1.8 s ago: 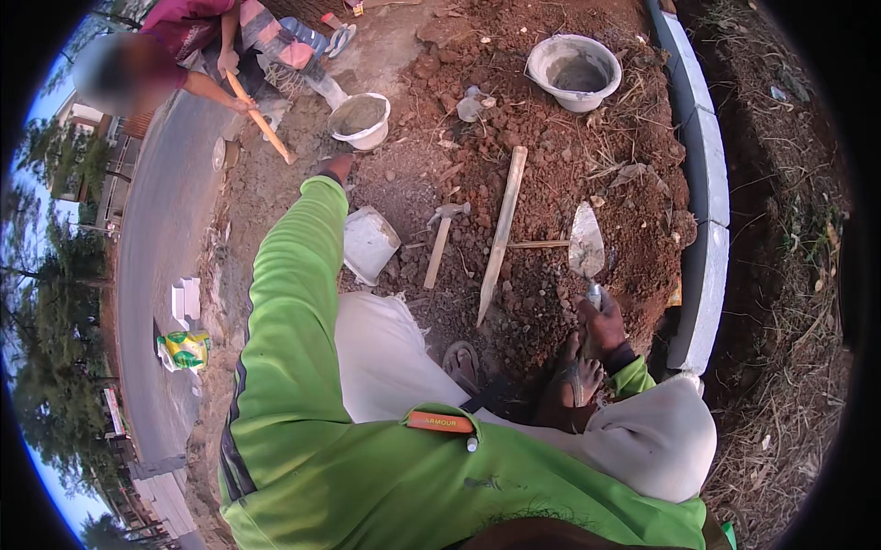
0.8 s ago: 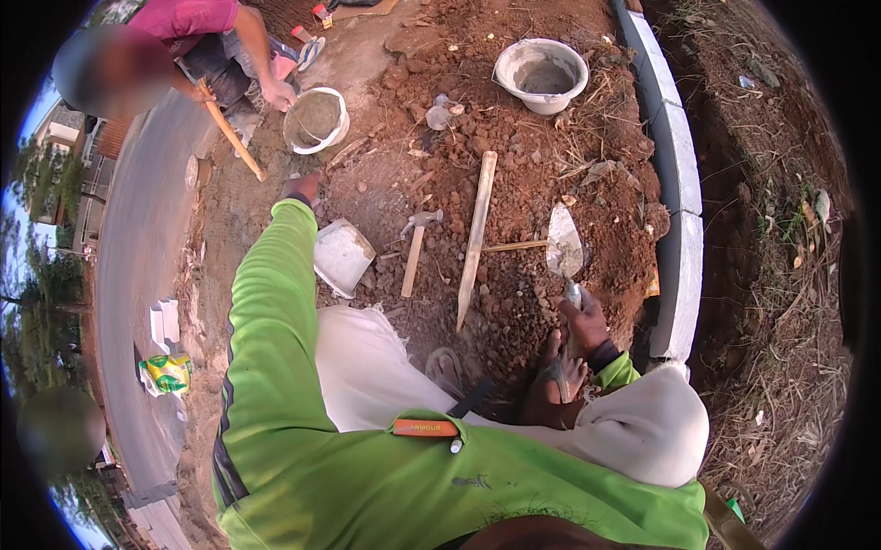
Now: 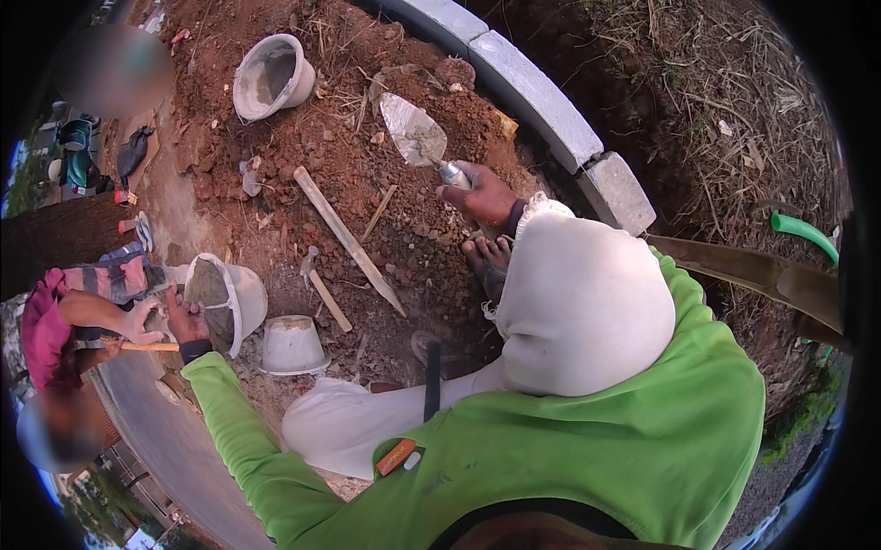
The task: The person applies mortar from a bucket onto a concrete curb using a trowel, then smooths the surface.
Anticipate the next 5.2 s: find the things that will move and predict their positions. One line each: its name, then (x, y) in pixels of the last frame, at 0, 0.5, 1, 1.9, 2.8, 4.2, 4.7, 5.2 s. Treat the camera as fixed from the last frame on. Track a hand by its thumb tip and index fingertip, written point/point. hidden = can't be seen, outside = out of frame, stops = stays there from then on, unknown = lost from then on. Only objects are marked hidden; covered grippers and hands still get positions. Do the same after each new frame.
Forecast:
metal trowel: (420, 137) (497, 77) (494, 91) (412, 101) (414, 149) (621, 106) (464, 166) (412, 178)
white mortar bucket with wire handle: (226, 302) (398, 208) (386, 184) (400, 174) (406, 179) (411, 167) stops
left hand: (170, 287)/(175, 288) (273, 210)/(284, 246) (339, 202)/(329, 215) (347, 197)/(363, 190) (350, 187)/(354, 179) (321, 175)/(335, 169) (350, 157)/(362, 149) (321, 171)/(338, 159)
right hand: (439, 194)/(444, 185) (495, 140)/(507, 135) (519, 143)/(527, 131) (458, 101)/(451, 81) (448, 157)/(461, 144) (629, 143)/(641, 145) (487, 183)/(504, 180) (433, 194)/(449, 194)

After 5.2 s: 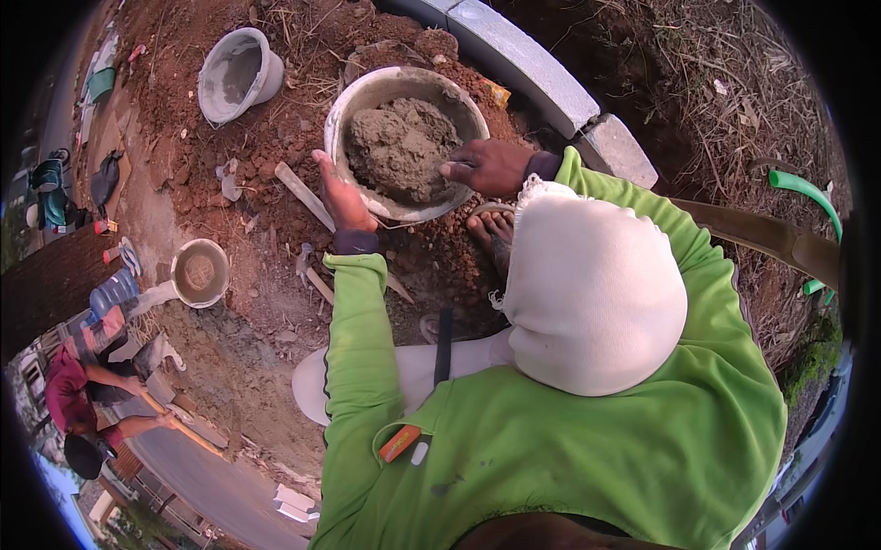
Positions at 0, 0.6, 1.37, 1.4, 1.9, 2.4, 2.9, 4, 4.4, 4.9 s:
metal trowel: (413, 155) (625, 74) (424, 146) (427, 147) (422, 166) (427, 160) (572, 35) (420, 166) (427, 138) (552, 10)
left hand: (313, 158)/(328, 143) (313, 156)/(324, 147) (332, 153)/(326, 146) (328, 153)/(326, 148) (333, 143)/(351, 134) (337, 142)/(350, 131) (316, 150)/(323, 141) (338, 132)/(353, 124) (316, 147)/(316, 138) (324, 142)/(329, 132)
right hand: (439, 171)/(452, 169) (647, 124)/(659, 122) (469, 163)/(473, 161) (472, 168)/(477, 165) (455, 185)/(467, 183) (462, 212)/(454, 189) (599, 72)/(610, 78) (454, 190)/(458, 180) (467, 149)/(484, 171) (576, 49)/(582, 48)

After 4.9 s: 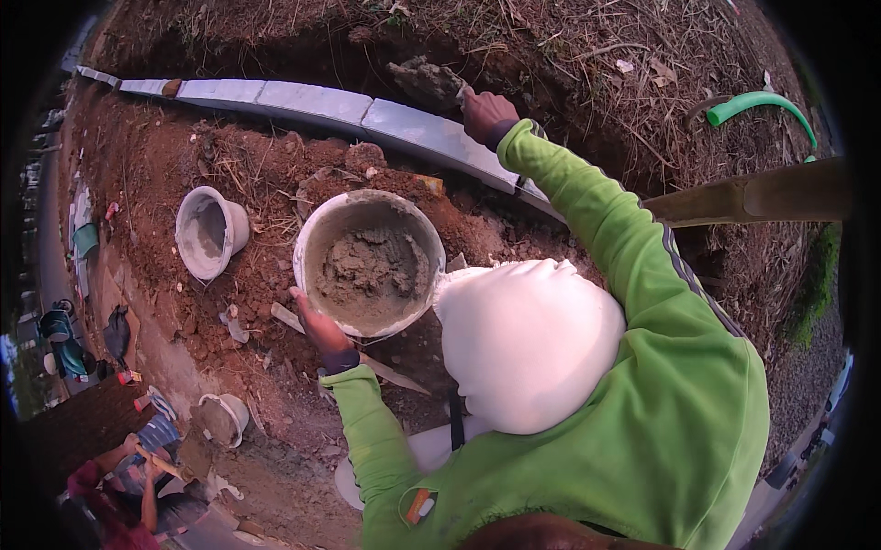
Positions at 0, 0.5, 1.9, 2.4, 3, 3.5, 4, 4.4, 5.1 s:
metal trowel: (432, 84) (374, 231) (377, 60) (386, 212) (368, 254) (372, 225) (379, 299) (357, 101) (365, 223)
left hand: (294, 295)/(296, 280) (315, 282)/(314, 272) (295, 302)/(296, 287) (306, 280)/(319, 267) (306, 287)/(316, 272) (324, 274)/(331, 264) (301, 294)/(313, 279) (295, 306)/(298, 290) (312, 276)/(324, 264)
right hand: (469, 111)/(474, 106) (412, 245)/(417, 242) (408, 90)/(417, 86) (437, 224)/(450, 217) (408, 254)/(418, 243) (402, 230)/(405, 214) (411, 291)/(423, 299) (401, 130)/(406, 138) (418, 235)/(416, 226)

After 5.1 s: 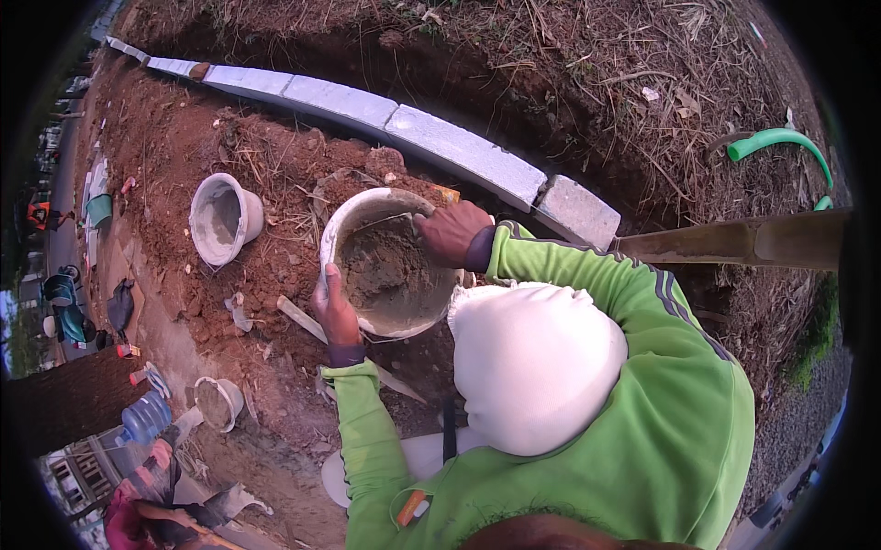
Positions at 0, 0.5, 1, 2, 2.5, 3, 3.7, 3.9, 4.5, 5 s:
metal trowel: (385, 223) (404, 239) (388, 303) (361, 187) (379, 271) (363, 247) (407, 256) (394, 218) (387, 300) (371, 43)
white mortar bucket with wire handle: (390, 263) (397, 276) (381, 266) (373, 270) (374, 273) (390, 265) (394, 264) (394, 271) (375, 262) (365, 271)
left hand: (327, 268)/(340, 258) (353, 276)/(356, 266) (309, 283)/(321, 268) (304, 293)/(307, 282) (299, 284)/(319, 270) (325, 263)/(344, 255) (343, 254)/(352, 245) (350, 259)/(354, 247) (303, 276)/(315, 264) (295, 301)/(300, 290)
right hand: (436, 241)/(436, 232) (451, 260)/(447, 249) (415, 299)/(429, 311) (418, 204)/(416, 195) (425, 263)/(429, 256) (413, 245)/(406, 237) (448, 250)/(448, 243) (431, 221)/(429, 212) (423, 288)/(430, 305) (397, 90)/(405, 82)

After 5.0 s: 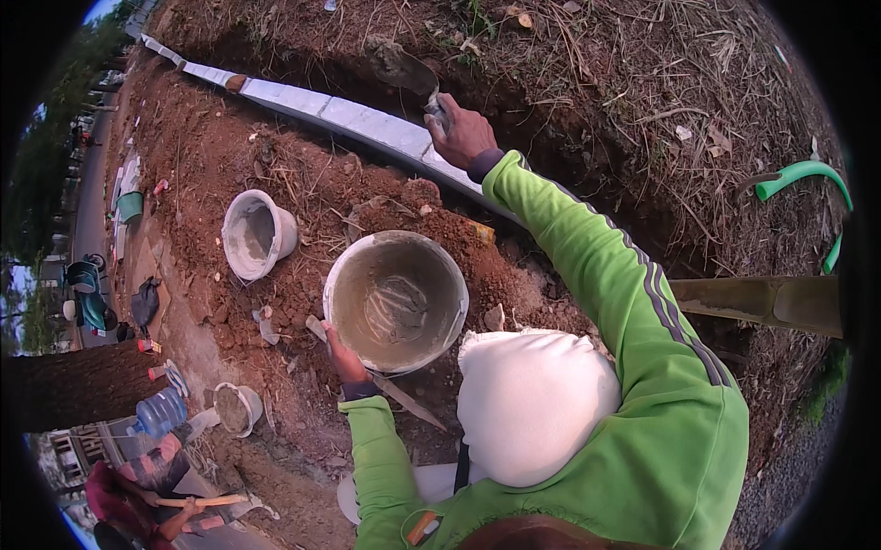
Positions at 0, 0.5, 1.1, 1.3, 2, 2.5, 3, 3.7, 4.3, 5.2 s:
metal trowel: (409, 74) (416, 233) (440, 333) (399, 286) (411, 271) (419, 279) (427, 287) (418, 324) (426, 71) (443, 101)
white mortar bucket with wire handle: (395, 301) (410, 295) (428, 287) (418, 291) (426, 294) (422, 293) (423, 289) (414, 287) (382, 310) (270, 338)
left hand: (324, 326)/(330, 314) (337, 312)/(348, 297) (373, 295)/(380, 284) (358, 297)/(369, 285) (370, 294)/(376, 282) (369, 296)/(374, 283) (373, 292)/(378, 282) (349, 297)/(360, 285) (336, 326)/(338, 319) (261, 406)/(271, 396)
right hand: (434, 125)/(442, 115) (472, 251)/(465, 235) (483, 323)/(482, 318) (454, 295)/(445, 281) (468, 280)/(447, 269) (473, 284)/(460, 276) (464, 284)/(470, 278) (455, 314)/(461, 331) (438, 117)/(445, 103) (465, 139)/(471, 143)

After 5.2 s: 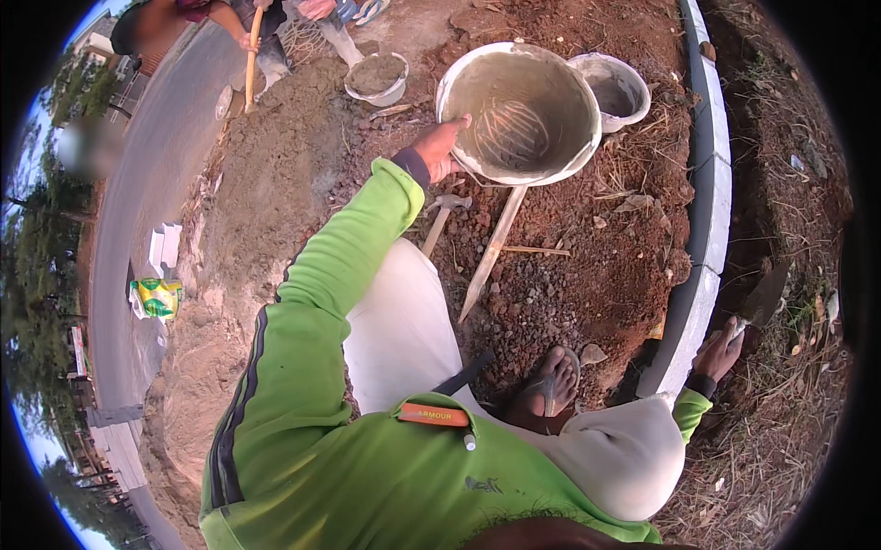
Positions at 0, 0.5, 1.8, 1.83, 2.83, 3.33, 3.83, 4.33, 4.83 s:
metal trowel: (761, 300) (737, 290) (712, 258) (708, 249) (769, 497) (819, 350) (797, 279) (790, 307) (789, 337)
white mortar bucket with wire handle: (518, 114) (329, 169) (310, 146) stops
white mortar bucket with wire handle: (377, 78) (377, 78) (377, 78) (377, 78) (377, 78) (377, 78) (406, 169) (388, 184) (450, 119)
left hand: (470, 117)/(475, 127) (322, 181)/(328, 180) (392, 264)/(382, 254) (394, 271)/(382, 265) (247, 274)/(259, 285) (372, 167)/(370, 179) (378, 117)/(361, 117) (370, 131)/(361, 138) (465, 41)/(457, 55)
right hand: (737, 318)/(730, 320) (706, 323)/(703, 328) (682, 301)/(681, 301) (686, 294)/(685, 295) (727, 536)/(722, 544) (812, 396)/(816, 396) (793, 319)/(802, 320) (779, 332)/(788, 337) (780, 369)/(778, 386)

